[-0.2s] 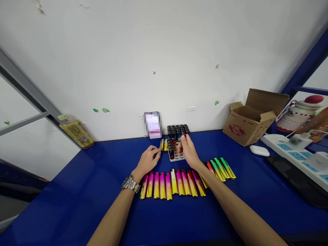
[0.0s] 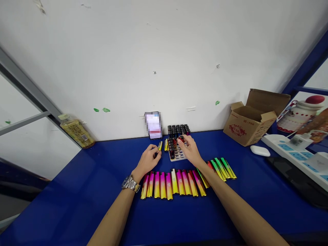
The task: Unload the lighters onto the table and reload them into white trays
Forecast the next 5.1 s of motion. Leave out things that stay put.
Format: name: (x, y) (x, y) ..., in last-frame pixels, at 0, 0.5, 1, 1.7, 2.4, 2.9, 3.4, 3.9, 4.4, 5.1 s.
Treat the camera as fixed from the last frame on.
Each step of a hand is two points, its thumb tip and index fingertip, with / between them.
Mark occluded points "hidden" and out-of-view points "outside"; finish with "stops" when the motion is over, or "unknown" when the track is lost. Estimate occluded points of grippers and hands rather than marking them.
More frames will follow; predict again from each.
silver and gold lighter: (160, 146) (160, 148) (158, 150) (169, 145) (186, 145) (186, 146) (186, 146) (186, 145) (180, 143) (177, 145)
left hand: (161, 152)/(160, 156) (159, 151)/(159, 151) (158, 153)/(158, 153) (168, 154)/(170, 149) (159, 145)/(160, 154) (161, 147)/(161, 154) (161, 147)/(161, 154) (161, 147)/(162, 154) (161, 147)/(162, 155) (165, 153)/(166, 150)
right hand: (178, 139)/(179, 141) (176, 144)/(176, 146) (178, 142)/(176, 134) (167, 146)/(167, 143) (187, 134)/(187, 148) (185, 140)/(187, 148) (184, 141)/(187, 149) (187, 133)/(182, 146) (176, 144)/(175, 143) (177, 147)/(171, 143)

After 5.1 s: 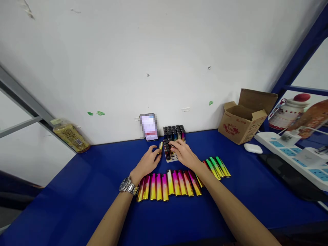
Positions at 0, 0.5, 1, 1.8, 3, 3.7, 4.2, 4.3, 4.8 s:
silver and gold lighter: (160, 148) (156, 147) (164, 142) (178, 145) (180, 144) (171, 143) (169, 148) (169, 149) hidden
pink and gold lighter: (141, 189) (141, 189) (141, 189) (141, 189) (141, 189) (141, 189) (141, 189) (141, 189) (145, 164)
left hand: (161, 154)/(162, 151) (154, 150)/(156, 152) (159, 148)/(163, 142) (162, 152)/(164, 142) (160, 152)/(162, 144) (160, 152)/(162, 144) (153, 171)/(145, 171) (148, 183)/(144, 173) (149, 157)/(145, 157)
right hand: (173, 148)/(167, 144) (174, 148)/(171, 148) (169, 145)/(165, 140) (177, 142)/(176, 148) (181, 140)/(182, 149) (171, 141)/(171, 145) (169, 147)/(173, 155) (169, 146)/(174, 155) (169, 147)/(166, 146)

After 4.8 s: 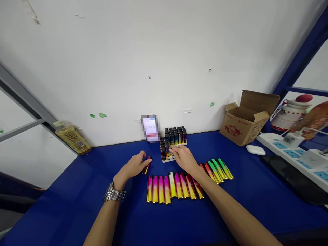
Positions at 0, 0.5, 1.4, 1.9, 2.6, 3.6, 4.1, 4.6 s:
pink and gold lighter: (147, 166) (159, 149) (183, 147) (182, 148) (182, 147) (171, 152) hidden hidden
pink and gold lighter: (149, 189) (149, 189) (149, 189) (149, 189) (149, 189) (149, 189) (150, 183) (152, 151)
left hand: (151, 159)/(147, 159) (159, 149)/(158, 146) (161, 153)/(164, 146) (161, 154)/(164, 147) (161, 153)/(164, 147) (159, 152)/(160, 148) (155, 177)/(153, 172) (154, 153)/(151, 153)
right hand: (171, 149)/(168, 148) (169, 153)/(169, 158) (183, 138)/(181, 152) (182, 142)/(182, 151) (182, 139)/(181, 151) (174, 151)/(167, 151) (168, 152)/(170, 154) (173, 146)/(173, 149)

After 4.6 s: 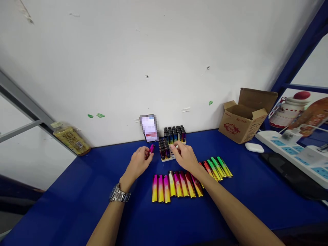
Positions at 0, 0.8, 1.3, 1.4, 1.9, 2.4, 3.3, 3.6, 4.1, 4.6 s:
pink and gold lighter: (151, 151) (183, 144) (184, 145) (184, 146) (183, 146) (181, 145) (172, 147) (168, 146) hidden hidden
pink and gold lighter: (155, 189) (155, 189) (155, 189) (155, 189) (155, 189) (155, 189) (155, 189) (155, 189) (155, 189) (149, 177)
left hand: (152, 153)/(150, 153) (155, 152)/(157, 154) (158, 153)/(158, 159) (158, 153)/(158, 159) (158, 154)/(159, 158) (157, 157)/(160, 155) (163, 165)/(157, 142) (164, 167)/(158, 143) (156, 181)/(150, 171) (154, 170)/(149, 166)
right hand: (171, 146)/(171, 149) (183, 137)/(181, 146) (184, 140)/(185, 149) (183, 140)/(185, 150) (182, 143)/(184, 150) (183, 135)/(180, 146) (170, 145)/(169, 148) (168, 144)/(170, 150) (170, 144)/(169, 139) (174, 144)/(172, 142)

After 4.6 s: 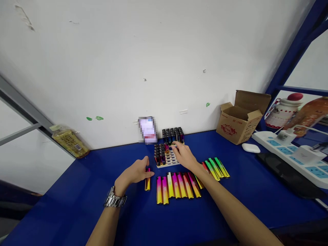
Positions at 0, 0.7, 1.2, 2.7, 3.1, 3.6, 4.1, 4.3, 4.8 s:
pink and gold lighter: (148, 179) (161, 150) (178, 145) (180, 149) (180, 149) (175, 146) (170, 148) (170, 150) (168, 150)
left hand: (153, 172)/(148, 167) (161, 153)/(156, 144) (149, 148)/(151, 149) (153, 150)/(156, 155) (153, 151)/(155, 155) (153, 151)/(156, 155) (153, 151)/(156, 155) (153, 151)/(156, 155) (152, 163)/(150, 167)
right hand: (172, 146)/(171, 144) (160, 161)/(165, 163) (172, 144)/(175, 147) (179, 142)/(180, 150) (179, 143)/(180, 152) (175, 139)/(176, 147) (170, 147)/(171, 149) (171, 148)/(170, 149) (168, 148)/(168, 149)

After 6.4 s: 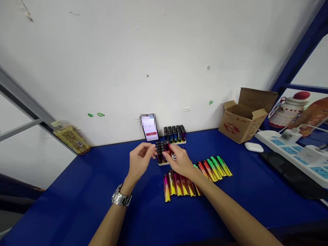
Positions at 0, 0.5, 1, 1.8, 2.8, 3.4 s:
pink and gold lighter: (167, 148) (180, 145) (181, 145) (182, 144) (174, 148) (170, 151)
left hand: (156, 146)/(155, 149) (154, 147)/(154, 158) stops
right hand: (165, 153)/(170, 157) (176, 139)/(182, 152) (175, 140)/(183, 152) (176, 141)/(184, 152) (171, 148)/(171, 147) (170, 148)/(171, 155)

